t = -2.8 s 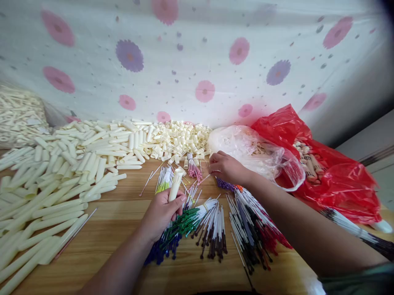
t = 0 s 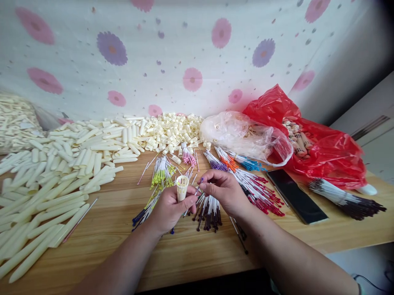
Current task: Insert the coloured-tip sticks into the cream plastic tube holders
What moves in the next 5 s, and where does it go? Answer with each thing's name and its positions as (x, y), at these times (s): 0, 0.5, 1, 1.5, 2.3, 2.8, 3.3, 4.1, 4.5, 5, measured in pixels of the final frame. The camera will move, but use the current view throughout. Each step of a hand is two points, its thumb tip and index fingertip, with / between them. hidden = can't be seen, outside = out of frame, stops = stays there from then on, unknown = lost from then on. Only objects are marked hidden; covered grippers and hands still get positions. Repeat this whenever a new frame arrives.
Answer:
cream slotted plastic tube holder: (182, 188) (179, 191) (181, 199) (185, 193) (187, 189) (187, 187) (183, 184) (180, 181) (174, 181) (160, 177)
purple-tipped stick: (197, 190) (239, 195) (196, 208) (192, 195) hidden hidden hidden hidden hidden hidden
left hand: (197, 197)/(198, 199) (189, 187)/(189, 188) (193, 191)/(190, 199) (192, 194)/(191, 190) (185, 193)/(186, 186) (187, 189)/(184, 184) (180, 186)/(180, 184) (177, 186)/(178, 184) (179, 189)/(178, 183) (181, 186)/(177, 187)
right hand: (199, 186)/(203, 187) (251, 201)/(250, 195) (206, 217)/(193, 218) (202, 207)/(192, 200) (207, 194)/(202, 190) (203, 186)/(201, 191) (207, 182)/(200, 180) (244, 161)/(243, 162) (241, 157)/(241, 160) (182, 189)/(184, 194)

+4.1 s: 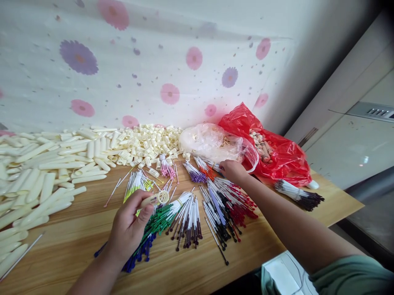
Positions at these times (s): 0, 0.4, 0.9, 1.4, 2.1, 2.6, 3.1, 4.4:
cream slotted plastic tube holder: (156, 198) (149, 200) (132, 197) (121, 188) (142, 204) (141, 207) (156, 216) (161, 202)
light-blue-tipped stick: hidden hidden (162, 215) (154, 213) (169, 198) (162, 209) (188, 235) (166, 201)
left hand: (152, 205)/(154, 201) (153, 208)/(154, 201) (156, 204)/(152, 205) (146, 197)/(143, 199) (159, 206)/(160, 204) (163, 208)/(164, 213) (167, 208)/(167, 210) (159, 205)/(158, 199)
right hand: (222, 171)/(221, 172) (217, 167)/(218, 170) (156, 207)/(160, 213) (175, 223)/(162, 228) (170, 191)/(175, 191) (167, 199)/(163, 200) (206, 251)/(197, 241) (176, 199)/(174, 205)

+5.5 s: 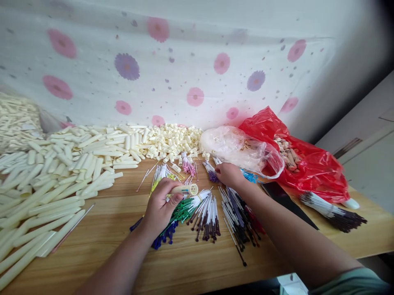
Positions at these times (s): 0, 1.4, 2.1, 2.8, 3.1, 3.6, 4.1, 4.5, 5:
cream slotted plastic tube holder: (185, 190) (178, 191) (177, 190) (175, 189) (173, 196) (178, 205) (179, 204) (183, 193) (191, 195)
orange-tipped stick: hidden hidden hidden (195, 195) (218, 186) (196, 212) (196, 210) (195, 194) hidden
left hand: (183, 193)/(184, 189) (173, 196)/(182, 196) unknown
right hand: (219, 173)/(217, 175) (228, 170)/(223, 170) (200, 203)/(197, 207) (200, 194)/(196, 194) (231, 187)/(228, 187) (209, 222)/(199, 226) (203, 217)/(199, 222) (208, 198)/(200, 197) (207, 195)/(206, 198)

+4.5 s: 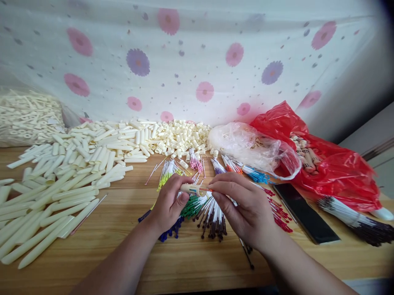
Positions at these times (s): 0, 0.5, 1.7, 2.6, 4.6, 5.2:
cream slotted plastic tube holder: (190, 189) (198, 192) (190, 181) (162, 169) (184, 197) (186, 197)
left hand: (190, 195)/(195, 184) (194, 194)/(192, 186) (184, 184)/(183, 183) (174, 175)/(171, 176) (193, 187)/(193, 192) (196, 189)/(194, 194)
right hand: (216, 195)/(207, 194) (215, 192)/(214, 195) (217, 188)/(209, 183) (195, 202)/(192, 207) unknown

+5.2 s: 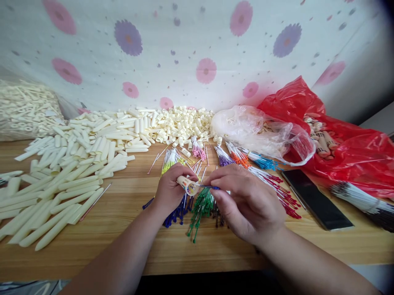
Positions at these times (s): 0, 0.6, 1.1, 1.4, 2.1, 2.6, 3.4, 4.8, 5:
cream slotted plastic tube holder: (187, 185) (195, 176) (193, 173) (192, 172) (187, 176) (195, 183) (205, 189) (188, 184) (179, 177)
dark-blue-tipped stick: (205, 186) (202, 178) (198, 174) (197, 173) hidden hidden hidden hidden hidden
left hand: (197, 176)/(196, 182) (192, 180)/(195, 174) (192, 178)/(188, 170) (190, 176)/(187, 170) (199, 182)/(195, 187) (203, 190)/(200, 195) (207, 196)/(200, 202) (187, 192)/(189, 197) (195, 184)/(199, 184)
right hand: (214, 194)/(207, 193) (213, 180)/(207, 179) (210, 174)/(208, 179) (209, 172)/(204, 173) (214, 198)/(210, 200) (210, 195)/(208, 198) (212, 191)/(210, 194) (228, 176)/(234, 173) (226, 178)/(232, 174)

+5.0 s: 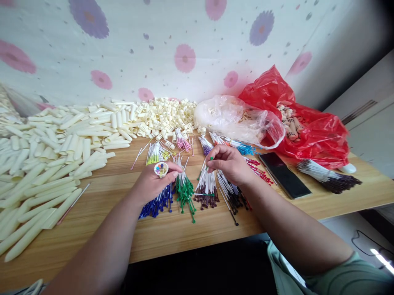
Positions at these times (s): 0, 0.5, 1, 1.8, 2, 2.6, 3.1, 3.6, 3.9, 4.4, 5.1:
cream slotted plastic tube holder: (161, 170) (168, 162) (172, 161) (159, 159) (157, 158) (172, 166) (168, 164) (169, 163) (158, 158) (100, 153) (3, 175)
green-tipped stick: (185, 167) (181, 167) (181, 166) (174, 179) (175, 178) (178, 181) (181, 169) (180, 172) (175, 167) (132, 152) (75, 157)
left hand: (178, 174)/(183, 174) (182, 171)/(180, 176) (182, 171)/(180, 176) (179, 167)/(176, 174) (179, 167)/(177, 174) (183, 172)/(182, 177) (179, 173)/(177, 179) (178, 173)/(177, 180) (173, 167)/(174, 172) (136, 149)/(136, 153) (73, 150)/(82, 156)
right hand: (206, 165)/(212, 161) (195, 192)/(198, 191) (216, 177)/(216, 181) (195, 171)/(192, 173) (192, 161)/(187, 163) (185, 169)/(185, 171) (188, 162)/(186, 164) (189, 165)/(188, 169) (190, 169)/(191, 171) (203, 147)/(199, 146) (147, 153)/(144, 155)

